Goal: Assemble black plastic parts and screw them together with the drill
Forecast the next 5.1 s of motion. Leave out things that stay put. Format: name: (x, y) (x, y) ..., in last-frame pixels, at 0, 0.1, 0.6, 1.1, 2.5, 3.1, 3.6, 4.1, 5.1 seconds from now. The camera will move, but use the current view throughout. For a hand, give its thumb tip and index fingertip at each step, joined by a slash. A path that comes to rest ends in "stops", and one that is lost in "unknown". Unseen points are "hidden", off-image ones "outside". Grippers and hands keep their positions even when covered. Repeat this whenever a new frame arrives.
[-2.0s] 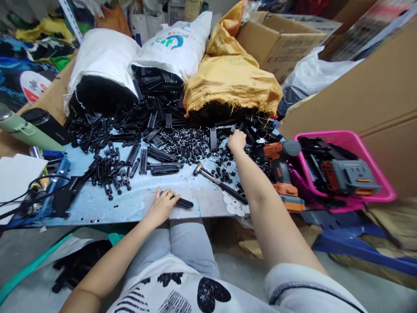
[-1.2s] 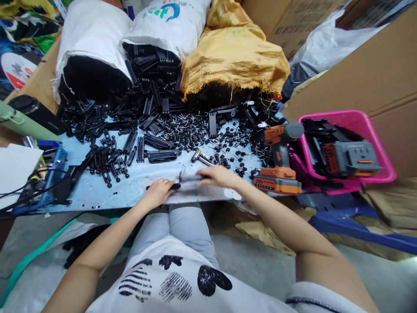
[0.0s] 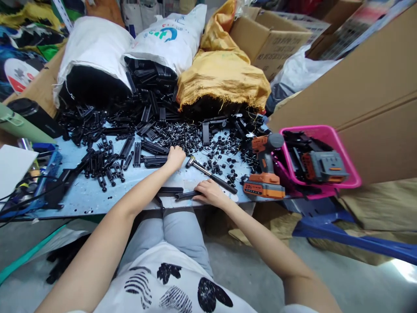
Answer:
black slotted plastic bar: (169, 190) (169, 190) (169, 190) (166, 190) (174, 203) (160, 167) stops
black plastic cover strip: (191, 195) (191, 196) (194, 193) (185, 195) (183, 207) (160, 171) stops
black slotted plastic bar: hidden hidden hidden hidden hidden (163, 114) (163, 169) (174, 189) (178, 189)
black plastic link arm: hidden hidden hidden hidden hidden hidden hidden (146, 190) (163, 182)
left hand: (181, 156)/(183, 156) (181, 154)/(182, 156) (167, 167)/(169, 164) (152, 188)/(152, 190) (174, 224)/(176, 192) (140, 151)/(135, 145) unknown
right hand: (194, 196)/(196, 191) (197, 186)/(200, 182) (197, 167)/(194, 164) (183, 190)/(181, 191) (172, 174)/(169, 166) (162, 120)/(167, 116) (177, 175)/(178, 169) (171, 194)/(168, 183) (175, 183)/(173, 173)

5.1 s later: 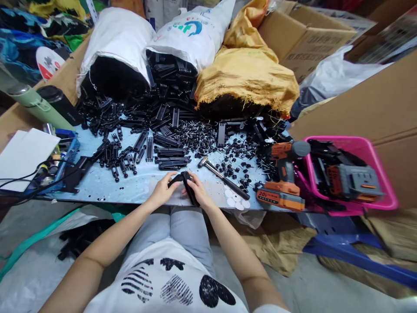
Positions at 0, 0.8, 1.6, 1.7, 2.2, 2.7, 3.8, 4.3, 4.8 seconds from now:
black slotted plastic bar: (190, 188) (186, 179) (190, 184) (189, 183) (187, 179) (186, 184) (175, 194) (175, 192) (168, 189)
black plastic cover strip: hidden hidden hidden hidden hidden hidden hidden (241, 118) (202, 189)
left hand: (177, 181)/(177, 174) (178, 180)/(180, 169) (180, 189)/(180, 182) (180, 187)/(180, 182) (182, 178)/(185, 165) (182, 174)/(183, 162) (173, 193)/(181, 188) (171, 190)/(179, 185) (181, 194)/(183, 188)
right hand: (188, 181)/(186, 172) (181, 186)/(184, 166) (187, 195)/(186, 172) (187, 193)/(185, 171) (186, 182)/(187, 164) (189, 176)/(181, 164) (235, 116)/(245, 122) (234, 123)/(258, 116) (199, 193)/(204, 187)

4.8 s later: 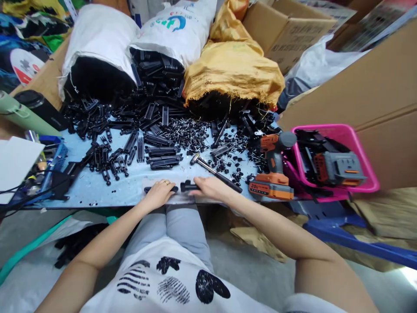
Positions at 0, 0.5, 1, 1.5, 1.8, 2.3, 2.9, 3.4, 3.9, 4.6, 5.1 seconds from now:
black slotted plastic bar: (161, 189) (158, 191) (157, 192) (173, 189) (173, 189) (171, 188) (170, 188) (168, 180) (172, 186) (166, 187) (163, 186)
black plastic link arm: hidden hidden hidden (165, 198) (165, 198) (163, 196) (163, 196) (155, 180) (155, 184) hidden hidden
black plastic cover strip: (194, 186) (184, 199) (182, 196) (191, 195) (197, 196) (197, 196) (202, 196) (190, 202) (197, 215) (190, 227) (185, 220)
left hand: (173, 193)/(175, 186) (178, 205)/(174, 188) (175, 201)/(172, 190) (189, 154)/(192, 154) (191, 155)/(192, 155) (153, 183)/(152, 183) (148, 181)/(142, 175) (158, 183)/(154, 172) unknown
right hand: (191, 191)/(196, 183) (183, 201)/(185, 197) (182, 198)/(184, 196) (191, 199)/(192, 193) (206, 175)/(202, 171) (197, 171)/(194, 169) (176, 189)/(175, 181) (165, 187)/(161, 175) (168, 194)/(164, 180) (162, 194)/(163, 175) (161, 194)/(161, 174)

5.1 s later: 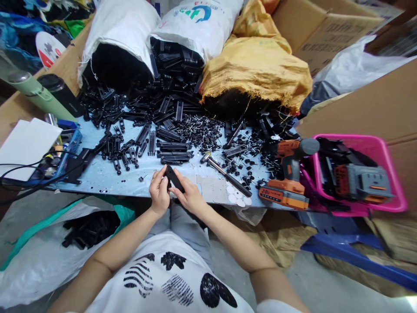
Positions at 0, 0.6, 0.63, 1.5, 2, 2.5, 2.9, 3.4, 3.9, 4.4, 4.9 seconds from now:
black slotted plastic bar: (175, 180) (176, 180) (176, 180) (178, 180) (175, 180) (174, 183) (175, 194) (207, 255) (178, 162) stops
black plastic cover strip: (194, 217) (200, 187) (200, 187) (200, 188) (199, 187) (197, 188) (197, 197) (220, 264) (180, 167) (176, 170) (176, 170)
black slotted plastic bar: (233, 151) (233, 151) (233, 151) (233, 151) (233, 151) (233, 151) (233, 151) (233, 151) (237, 148) (211, 158) (195, 177)
black plastic link arm: hidden hidden hidden hidden hidden hidden hidden hidden hidden (131, 145) (147, 160)
left hand: (163, 178)/(166, 166) (145, 177)/(149, 173) (147, 177)/(151, 173) (163, 179)/(165, 175) (186, 190)/(186, 178) (188, 191)/(185, 179) (184, 191)/(175, 190) (194, 286)/(214, 233) (190, 172)/(191, 154) (143, 152)/(139, 152) (158, 181)/(165, 181)
right hand: (172, 188)/(174, 169) (199, 156)/(198, 152) (201, 155)/(200, 151) (195, 177)/(193, 177) (193, 190)/(189, 181) (195, 191)/(189, 181) (197, 205)/(207, 196) (188, 226)/(184, 206) (237, 153)/(233, 146) (208, 157)/(206, 157) (196, 184)/(193, 176)

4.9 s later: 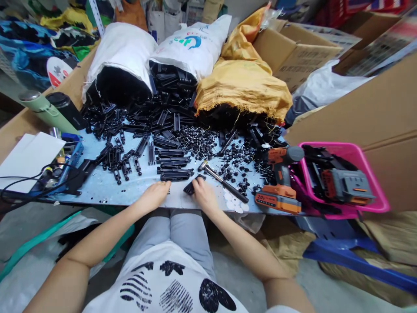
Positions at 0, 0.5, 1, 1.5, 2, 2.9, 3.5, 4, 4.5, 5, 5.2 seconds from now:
black slotted plastic bar: (194, 184) (189, 194) (186, 196) (186, 189) (182, 185) (173, 192) (165, 192) (169, 193) (180, 191) stops
black plastic link arm: (147, 169) (166, 187) (170, 189) (174, 188) (178, 182) hidden hidden hidden (170, 198) stops
black plastic cover strip: hidden hidden hidden hidden hidden (233, 135) (190, 201) (194, 197) (205, 200) stops
left hand: (158, 190)/(165, 189) (167, 190)/(170, 184) (171, 191)/(173, 184) (175, 192)/(179, 183) (175, 187)/(178, 175) (172, 192)/(179, 189) (185, 206)/(183, 191) (193, 200)/(190, 186) (196, 148)/(194, 146) (165, 180)/(162, 183) (164, 184)/(162, 188)
right hand: (195, 192)/(191, 184) (189, 197)/(185, 189) (183, 199)/(180, 188) (184, 193)/(181, 178) (182, 188)/(180, 172) (228, 138)/(228, 140) (192, 204)/(195, 199) (197, 200)/(200, 195) (216, 168)/(214, 165) (222, 162)/(219, 158) (219, 162)/(217, 158)

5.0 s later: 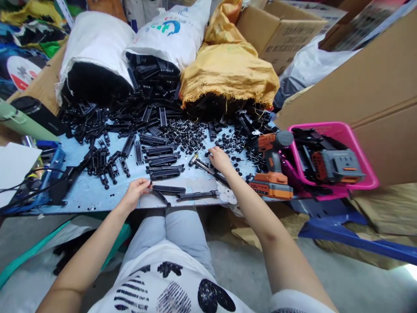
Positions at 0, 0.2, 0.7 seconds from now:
right hand: (212, 155)/(208, 151) (208, 156)/(206, 151) (203, 158)/(200, 156)

